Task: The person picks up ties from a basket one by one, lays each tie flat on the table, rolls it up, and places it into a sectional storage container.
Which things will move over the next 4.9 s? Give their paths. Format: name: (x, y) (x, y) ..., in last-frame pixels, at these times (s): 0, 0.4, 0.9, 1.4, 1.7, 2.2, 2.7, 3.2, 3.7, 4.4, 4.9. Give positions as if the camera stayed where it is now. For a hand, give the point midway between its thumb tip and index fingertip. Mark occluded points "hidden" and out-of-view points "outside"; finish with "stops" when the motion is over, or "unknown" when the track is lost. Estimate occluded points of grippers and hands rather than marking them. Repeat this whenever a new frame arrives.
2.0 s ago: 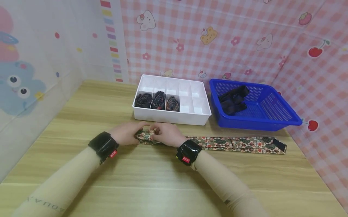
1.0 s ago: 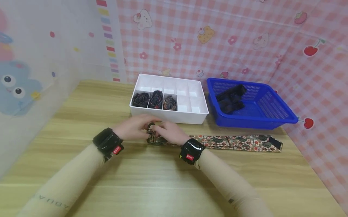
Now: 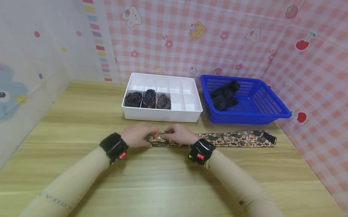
floral patterned tie: (213, 139) (211, 139) (209, 139) (214, 137) (213, 138) (201, 139) (208, 140) (209, 140) (203, 138) (168, 139) (179, 141)
left hand: (153, 142) (150, 141) (157, 129) (163, 137) (162, 140) (149, 136) (169, 132) (171, 139) (161, 136) (165, 127) (178, 133)
right hand: (163, 135) (160, 136) (161, 132) (176, 136) (173, 135) (158, 134) (172, 138) (176, 138) (171, 138) (170, 134) (183, 140)

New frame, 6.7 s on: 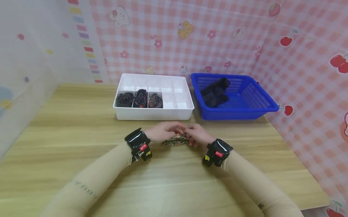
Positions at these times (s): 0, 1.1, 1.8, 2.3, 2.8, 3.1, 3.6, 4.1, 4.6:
floral patterned tie: (176, 139) (166, 138) (180, 137) (180, 134) (174, 131) (175, 137) (177, 144) (170, 102) (171, 103)
left hand: (178, 130) (162, 133) (183, 122) (172, 134) (171, 131) (170, 138) (170, 143) (170, 105) (170, 100)
right hand: (182, 132) (171, 133) (183, 129) (183, 133) (174, 131) (172, 137) (176, 138) (198, 119) (199, 120)

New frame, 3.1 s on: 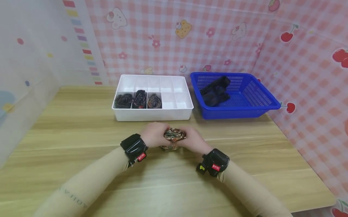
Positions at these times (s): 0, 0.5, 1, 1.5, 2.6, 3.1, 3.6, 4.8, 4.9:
floral patterned tie: (174, 137) (176, 144) (168, 102) (170, 103) (167, 101) stops
dark navy tie: (215, 92) (215, 92) (215, 92) (215, 92) (215, 92) (211, 95) (210, 95) (143, 102) (137, 103)
left hand: (170, 139) (169, 143) (168, 105) (169, 100) (140, 108) (139, 121) (139, 121) (140, 94) (136, 93)
right hand: (171, 138) (176, 138) (198, 119) (199, 119) (202, 110) (209, 94) (211, 101) (160, 107) (157, 113)

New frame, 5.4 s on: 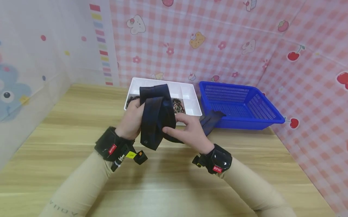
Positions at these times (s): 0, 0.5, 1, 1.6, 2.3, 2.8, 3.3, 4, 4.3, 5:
dark navy tie: (158, 115) (166, 128) (178, 144) (183, 137) (168, 151) (170, 146) (158, 146) (160, 146) (165, 147) (172, 146)
left hand: (156, 102) (165, 111) (158, 106) (177, 154) (109, 155) (86, 143) (76, 145) (80, 141) (84, 146) (93, 138)
right hand: (164, 125) (160, 143) (170, 106) (228, 85) (251, 127) unknown

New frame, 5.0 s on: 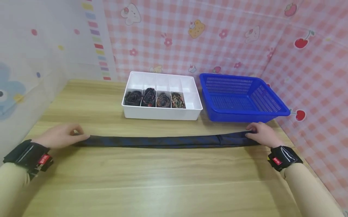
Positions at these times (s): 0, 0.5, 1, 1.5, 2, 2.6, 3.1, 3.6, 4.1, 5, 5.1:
dark navy tie: (171, 142) (173, 142) (175, 141) (191, 141) (194, 141) (194, 140) (202, 140) (204, 139) (200, 141) (205, 139) (205, 138)
left hand: (91, 135) (90, 134) (98, 128) (109, 120) (120, 132) (111, 136) (135, 128) (135, 140) (134, 132) (148, 142) (148, 142)

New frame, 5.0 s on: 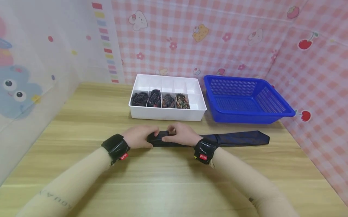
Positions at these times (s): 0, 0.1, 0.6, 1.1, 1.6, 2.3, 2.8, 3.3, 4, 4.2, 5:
dark navy tie: (209, 139) (209, 138) (210, 138) (208, 139) (207, 141) (214, 141) (213, 141) (199, 140) (187, 145) (186, 145) (167, 139)
left hand: (154, 141) (154, 141) (153, 142) (153, 143) (153, 133) (167, 143) (166, 144) (154, 135) (182, 131) (183, 133) (155, 133)
right hand: (166, 137) (167, 139) (169, 142) (162, 144) (159, 136) (179, 139) (174, 139) (160, 135) (185, 139) (185, 138) (169, 134)

